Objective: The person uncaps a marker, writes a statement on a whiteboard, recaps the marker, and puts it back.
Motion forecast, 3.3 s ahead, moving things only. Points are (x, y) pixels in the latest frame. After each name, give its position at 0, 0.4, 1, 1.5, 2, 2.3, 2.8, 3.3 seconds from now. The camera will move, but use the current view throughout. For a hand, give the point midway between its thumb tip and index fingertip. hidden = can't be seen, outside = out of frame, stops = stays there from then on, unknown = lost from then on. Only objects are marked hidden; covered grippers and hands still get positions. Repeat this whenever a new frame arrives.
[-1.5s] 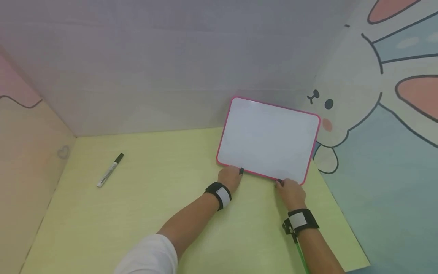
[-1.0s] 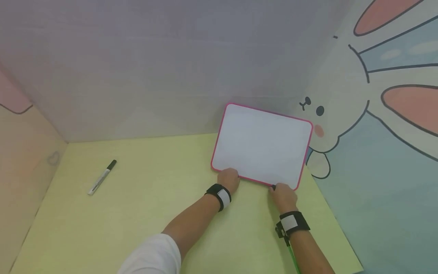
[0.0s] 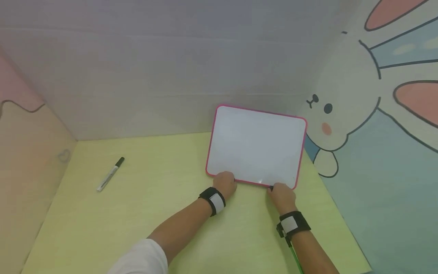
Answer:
pink-framed whiteboard on stand: (257, 146) (240, 149) (217, 156) (207, 160) (201, 164) stops
left hand: (231, 184) (218, 191) (198, 203) (188, 208) (182, 213) stops
right hand: (272, 194) (261, 195) (242, 201) (233, 205) (228, 208) stops

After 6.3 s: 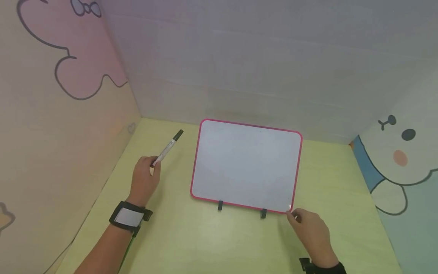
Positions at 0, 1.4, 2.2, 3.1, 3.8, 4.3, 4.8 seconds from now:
white marker pen: (164, 152) (243, 214) (240, 228) (243, 257) (245, 262) (235, 238) (229, 234)
black marker cap: (179, 135) (270, 216) (265, 230) (269, 263) (272, 267) (318, 230) (324, 210)
left hand: (159, 162) (227, 217) (237, 234) (227, 262) (229, 267) (216, 247) (217, 240)
right hand: (288, 216) (264, 218) (256, 232) (270, 270) outside (323, 237) (319, 214)

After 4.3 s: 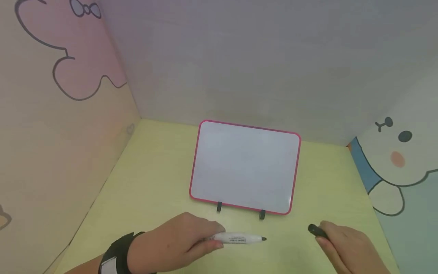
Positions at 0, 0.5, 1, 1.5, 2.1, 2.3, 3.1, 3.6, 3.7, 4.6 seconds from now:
white marker pen: (235, 238) (229, 233) (232, 230) (234, 227) (234, 225) (234, 225) (234, 224) (233, 217) (233, 214) (242, 210)
black marker cap: (317, 231) (323, 210) (324, 206) (321, 205) (319, 204) (320, 204) (323, 207) stops
left hand: (215, 248) (216, 241) (221, 238) (223, 236) (223, 234) (224, 233) (224, 232) (226, 224) (226, 221) (237, 209)
right hand: (322, 237) (318, 215) (319, 210) (315, 213) (315, 211) (315, 211) (315, 213) (303, 189) (287, 193) (243, 199)

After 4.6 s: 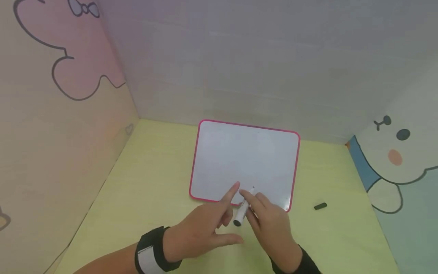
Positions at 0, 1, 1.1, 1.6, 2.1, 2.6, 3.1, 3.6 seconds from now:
white marker pen: (243, 209) (290, 218) (289, 218) (272, 207) (240, 180) (228, 171) (221, 163) (218, 157)
left hand: (237, 208) (189, 151) (191, 149) (195, 150) stops
right hand: (244, 198) (270, 210) (270, 211) (256, 201) (231, 177) (220, 167) (215, 161) (212, 156)

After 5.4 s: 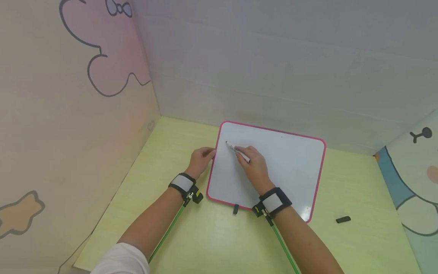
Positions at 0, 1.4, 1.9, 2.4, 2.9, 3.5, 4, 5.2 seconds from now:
white marker pen: (239, 152) (237, 165) (237, 165) (242, 158) (238, 159) (237, 158) (242, 159) (245, 158)
right hand: (235, 151) (233, 165) (232, 166) (239, 157) (235, 158) (235, 158) (240, 159) (242, 157)

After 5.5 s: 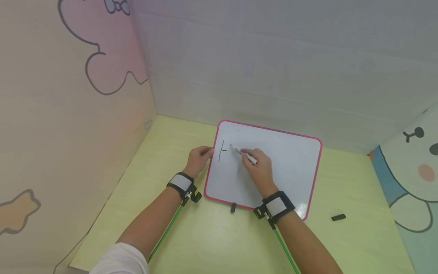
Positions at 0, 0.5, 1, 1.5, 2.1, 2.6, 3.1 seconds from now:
white marker pen: (244, 155) (243, 152) (242, 156) (241, 160) (240, 164) stops
right hand: (241, 153) (240, 151) (239, 155) (238, 160) stops

